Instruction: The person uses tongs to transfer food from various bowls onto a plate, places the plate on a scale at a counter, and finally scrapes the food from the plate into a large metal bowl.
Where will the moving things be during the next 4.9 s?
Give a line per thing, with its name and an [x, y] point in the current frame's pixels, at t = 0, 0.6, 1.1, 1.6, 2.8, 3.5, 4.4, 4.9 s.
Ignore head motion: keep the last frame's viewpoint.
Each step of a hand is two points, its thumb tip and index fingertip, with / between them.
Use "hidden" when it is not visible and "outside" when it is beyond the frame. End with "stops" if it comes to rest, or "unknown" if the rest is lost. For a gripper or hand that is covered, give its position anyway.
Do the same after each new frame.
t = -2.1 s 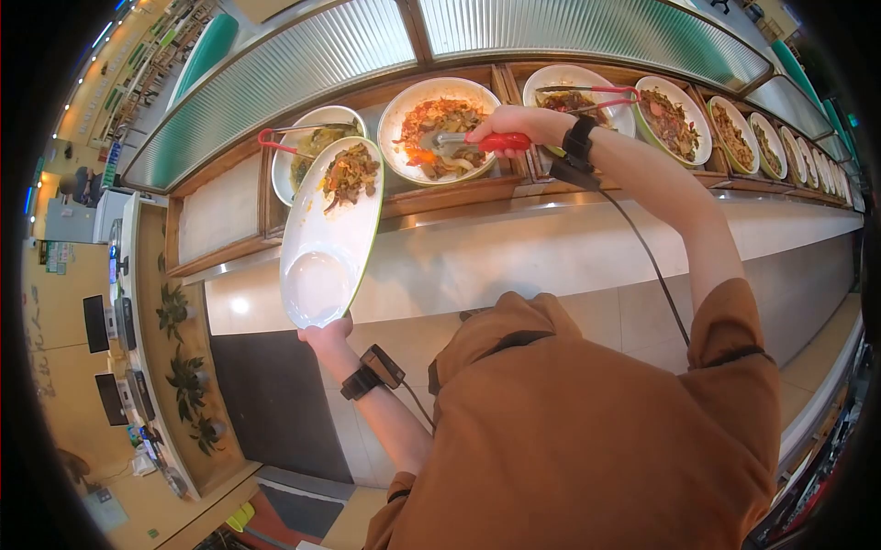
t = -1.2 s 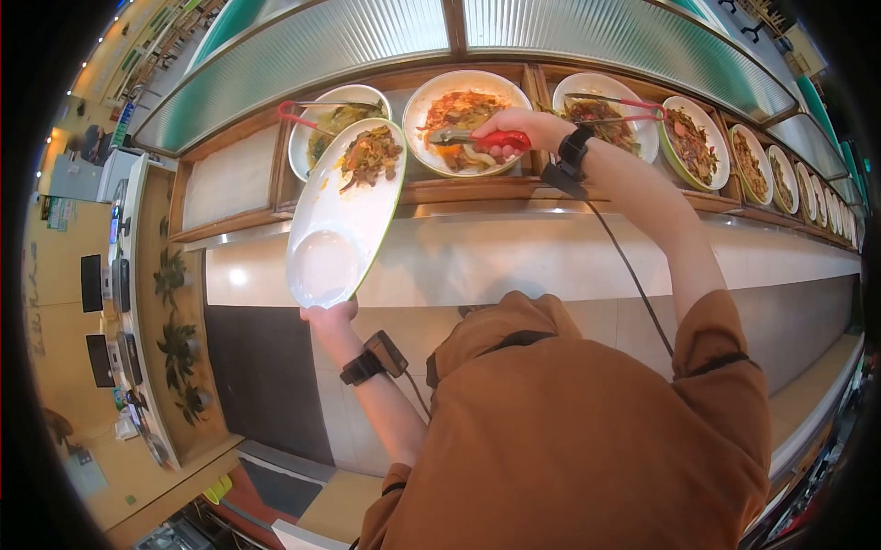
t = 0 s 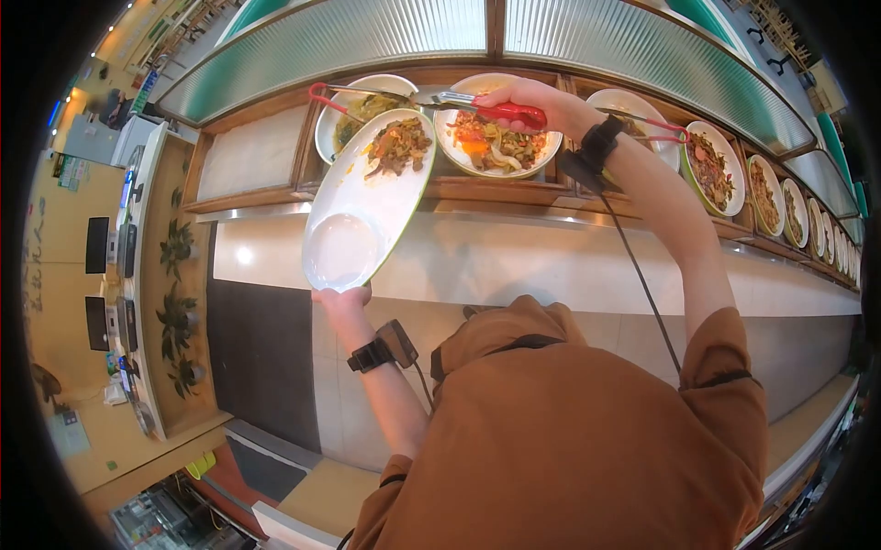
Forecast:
metal tongs with red handles: [482, 107] [444, 138] [446, 143] [512, 93] [515, 117] [510, 98] [452, 142] [441, 131]
right hand: [484, 101]/[481, 106] [445, 141]/[454, 147] [449, 157]/[474, 140] [511, 95]/[518, 107] [515, 110]/[514, 116] [511, 91]/[507, 100] [450, 137]/[457, 146] [448, 148]/[466, 136]

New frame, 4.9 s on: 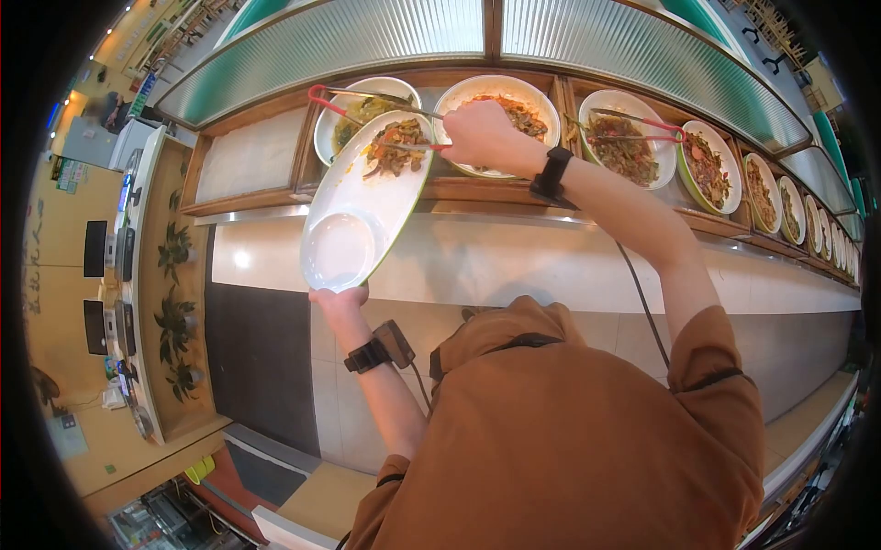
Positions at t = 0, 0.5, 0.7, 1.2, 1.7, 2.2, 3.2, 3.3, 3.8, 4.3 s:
metal tongs with red handles: [440, 132] [455, 123] [463, 109] [538, 113] [509, 119] [519, 117] [530, 126] [529, 117] [457, 131] [447, 146]
left hand: [320, 273]/[325, 254] [324, 264]/[329, 255] [321, 268]/[328, 257] [325, 265]/[331, 258] [348, 254]/[343, 260] [327, 255]/[333, 255] [334, 261]/[332, 260] [348, 263]/[334, 260] [340, 256]/[335, 257] [352, 258]/[338, 254]
right hand: [447, 148]/[465, 137] [474, 134]/[483, 125] [470, 128]/[495, 119] [536, 107]/[540, 117] [509, 127]/[528, 129] [520, 121]/[520, 117] [524, 125]/[528, 128] [525, 115]/[529, 122] [464, 141]/[483, 140] [453, 159]/[475, 151]

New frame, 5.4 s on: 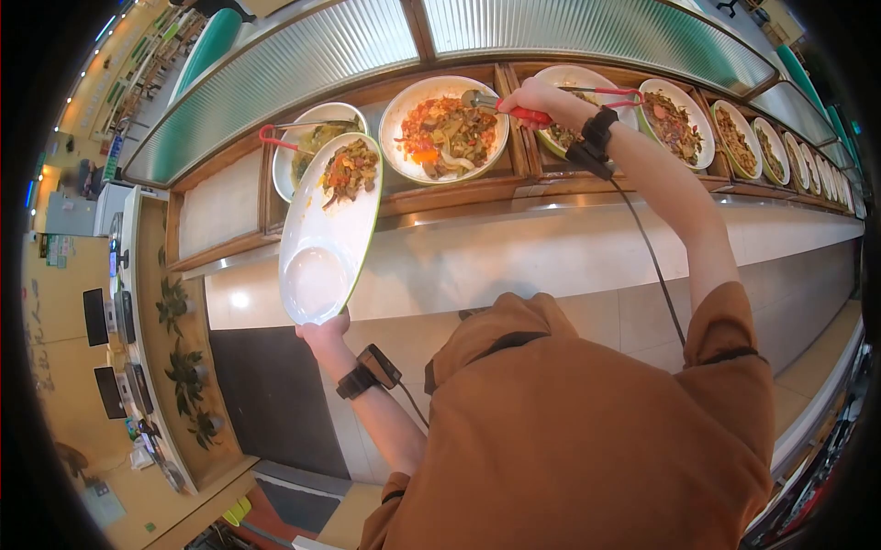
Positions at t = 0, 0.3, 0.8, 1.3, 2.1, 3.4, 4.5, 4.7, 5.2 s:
white oval plate with green rim: [330, 228] [331, 229] [330, 229] [331, 229] [330, 229] [331, 227] [236, 270] stops
metal tongs with red handles: [505, 107] [508, 106] [510, 109] [502, 105] [394, 149] [385, 152] [338, 188] [331, 193] [302, 179]
left hand: [309, 288]/[315, 289] [326, 295]/[316, 293] [324, 295]/[314, 292] [318, 286]/[316, 291] [324, 290]/[310, 286] [297, 309]/[305, 286] [224, 343]/[224, 318] [220, 337]/[221, 313] [223, 333]/[224, 312]
right hand: [500, 107]/[514, 114] [500, 105]/[513, 112] [504, 109]/[519, 114] [500, 101]/[507, 110] [400, 154]/[415, 157] [397, 166]/[427, 163] [342, 190]/[350, 204] [334, 191]/[341, 207] [300, 175]/[313, 184]

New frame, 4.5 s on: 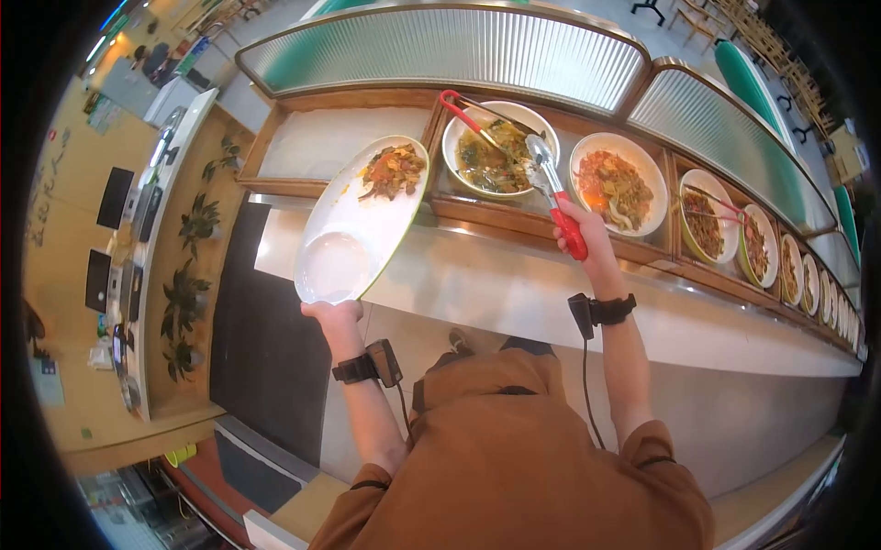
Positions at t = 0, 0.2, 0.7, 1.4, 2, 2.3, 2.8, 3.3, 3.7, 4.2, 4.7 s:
metal tongs with red handles: [556, 197] [544, 197] [534, 171] [529, 174] [528, 160] [528, 162] [541, 155] [542, 148] [458, 144] [433, 167] [460, 139]
left hand: [309, 294]/[318, 266] [306, 285]/[315, 259] [308, 282]/[318, 259] [310, 274]/[319, 258] [312, 273]/[323, 256] [312, 268]/[324, 257] [312, 276]/[320, 255] [313, 275]/[320, 256] [312, 281]/[320, 262] [316, 271]/[323, 258] [315, 271]/[327, 258]
right hand: [562, 201]/[559, 216] [551, 197]/[546, 214] [538, 166]/[542, 181] [529, 163]/[536, 177] [539, 170]/[555, 168] [532, 177]/[551, 174] [543, 160]/[557, 168] [543, 152]/[555, 162] [464, 151]/[480, 157] [448, 177]/[460, 175] [466, 151]/[491, 160]

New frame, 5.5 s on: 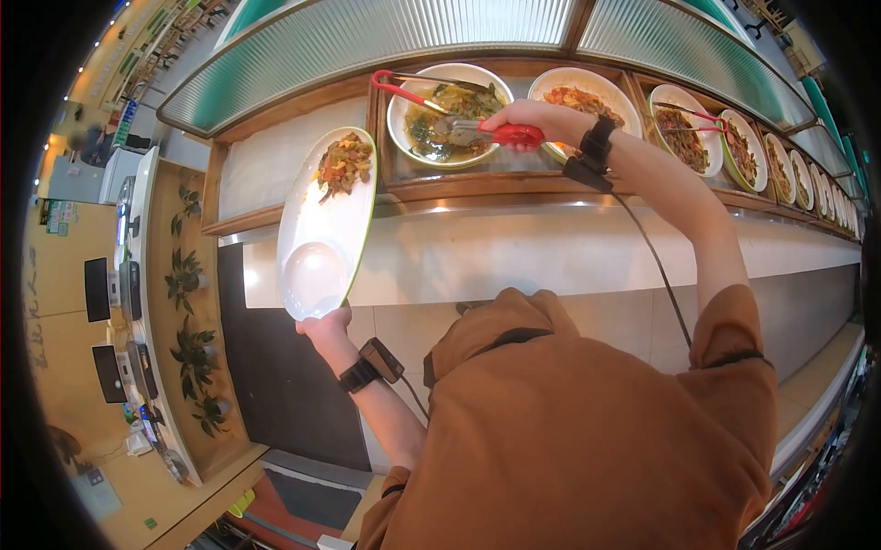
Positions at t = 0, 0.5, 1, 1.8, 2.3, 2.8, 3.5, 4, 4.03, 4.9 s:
metal tongs with red handles: [487, 132] [484, 132] [497, 112] [396, 147] [385, 163] [454, 117] [452, 132] [492, 84] [497, 83] [481, 137]
left hand: [303, 309]/[306, 283] [301, 305]/[305, 283] [302, 304]/[306, 283] [298, 296]/[305, 279] [301, 296]/[306, 275] [304, 287]/[313, 280] [299, 302]/[303, 279] stops
right hand: [482, 127]/[497, 138] [484, 131]/[490, 139] [496, 111]/[502, 118] [399, 150]/[413, 153] [392, 168]/[415, 167] [451, 115]/[465, 127] [451, 129]/[466, 144] [492, 88]/[511, 99] [495, 89]/[514, 101] [489, 144]/[509, 143]

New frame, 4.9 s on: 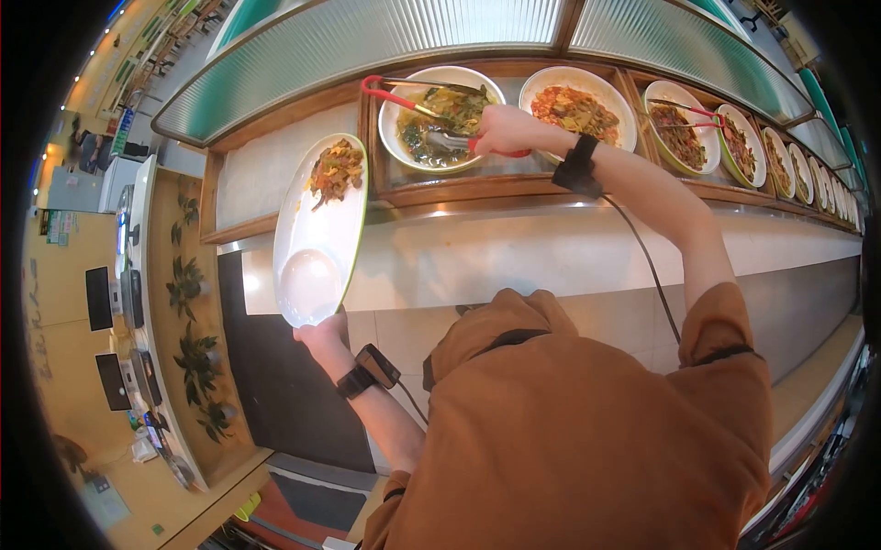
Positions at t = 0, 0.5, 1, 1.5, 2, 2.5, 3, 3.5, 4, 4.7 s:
metal tongs with red handles: [472, 140] [494, 126] [518, 120] [521, 110] [412, 104] [368, 163] [371, 180] [490, 91] [519, 114] [507, 119]
left hand: [298, 313]/[300, 291] [299, 313]/[301, 291] [299, 311]/[302, 289] [298, 313]/[300, 290] [298, 301]/[304, 285] [303, 304]/[306, 289] [316, 288]/[313, 285] [300, 293]/[306, 286] [300, 297]/[307, 284] [300, 304]/[304, 288]
right hand: [480, 148]/[500, 145] [498, 128]/[511, 137] [521, 121]/[534, 131] [527, 110]/[532, 121] [415, 103]/[422, 113] [371, 168]/[387, 169] [379, 186]/[408, 169] [492, 94]/[512, 106] [521, 114]/[537, 123] [512, 120]/[524, 128]

